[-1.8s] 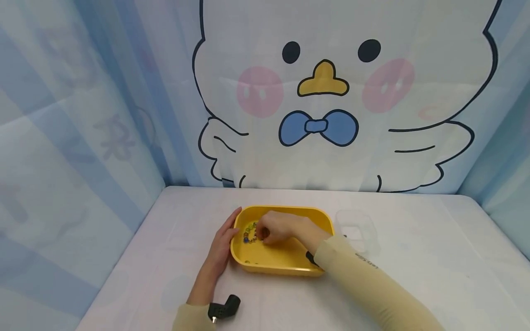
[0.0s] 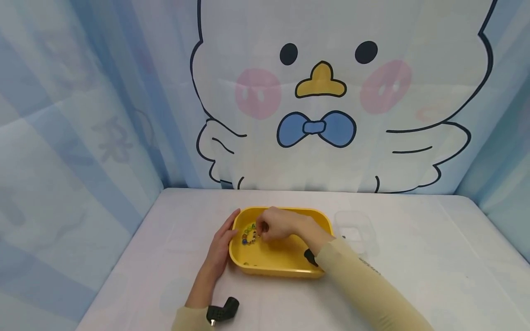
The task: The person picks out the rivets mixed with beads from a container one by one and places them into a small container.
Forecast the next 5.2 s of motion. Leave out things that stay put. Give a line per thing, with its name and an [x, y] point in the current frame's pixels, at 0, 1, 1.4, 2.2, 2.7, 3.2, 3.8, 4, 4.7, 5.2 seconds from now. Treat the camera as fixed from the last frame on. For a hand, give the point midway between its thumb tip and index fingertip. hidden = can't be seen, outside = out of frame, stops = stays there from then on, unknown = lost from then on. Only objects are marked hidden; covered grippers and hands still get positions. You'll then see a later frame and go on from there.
small metal rivet: [259, 236] [260, 226] [264, 221] [291, 211] [310, 211] [330, 214] [344, 220] [344, 221] [344, 236] [344, 236]
right hand: [263, 235] [266, 225] [269, 222] [297, 213] [315, 213] [334, 216] [347, 222] [346, 222] [341, 220] [330, 215]

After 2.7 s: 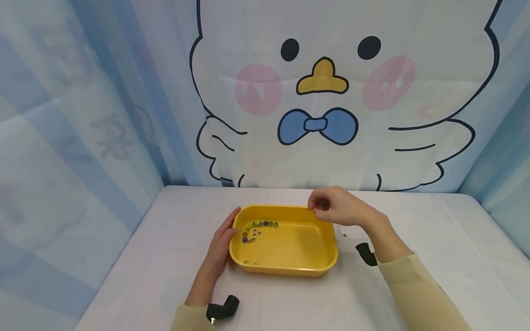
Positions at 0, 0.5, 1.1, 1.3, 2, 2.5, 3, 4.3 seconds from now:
small metal rivet: [311, 210] [332, 213] [345, 219] [345, 220] [345, 235] stops
right hand: [316, 212] [335, 214] [348, 220] [348, 220] [342, 218] [331, 213] [315, 207] [276, 207]

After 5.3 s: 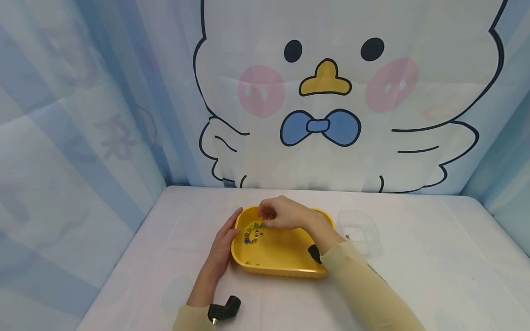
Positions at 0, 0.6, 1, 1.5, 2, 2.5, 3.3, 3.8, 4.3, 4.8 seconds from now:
right hand: [264, 219] [263, 229] [264, 231] [262, 234] [264, 239] [265, 243] [267, 242] [268, 241] [267, 239] [265, 237]

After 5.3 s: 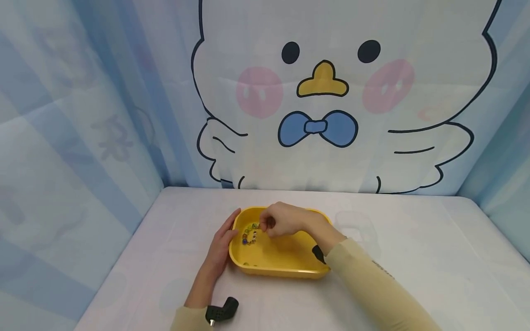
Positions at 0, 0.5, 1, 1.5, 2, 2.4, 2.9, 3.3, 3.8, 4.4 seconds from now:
small metal rivet: [262, 231] [267, 227] [285, 227] [301, 224] [321, 217] [334, 215] [341, 218] [342, 217] [360, 238] [360, 238]
right hand: [269, 232] [275, 228] [291, 228] [304, 225] [325, 219] [338, 217] [344, 220] [345, 219] [341, 218] [328, 211]

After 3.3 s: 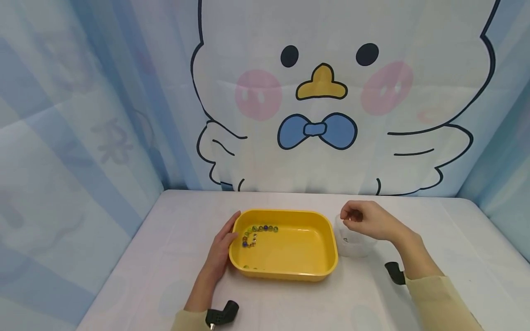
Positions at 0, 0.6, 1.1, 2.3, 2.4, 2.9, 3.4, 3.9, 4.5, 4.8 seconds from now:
small metal rivet: [342, 220] [361, 241] stops
right hand: [345, 221] [341, 220] [328, 213] [292, 209] [289, 210] [279, 211] [267, 216] [258, 223] [256, 231] [256, 236]

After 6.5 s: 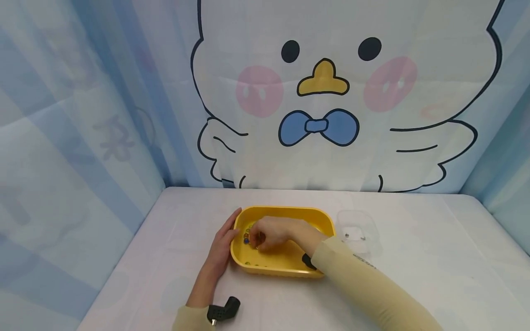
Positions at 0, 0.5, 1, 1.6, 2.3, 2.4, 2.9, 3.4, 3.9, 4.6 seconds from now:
small metal rivet: hidden hidden hidden hidden [258, 242] [257, 241] [255, 236] [261, 229] [267, 224] [286, 217]
right hand: [257, 247] [259, 248] [263, 248] [264, 247] [263, 241] [263, 240] [261, 235] [268, 229] [273, 225] [292, 218]

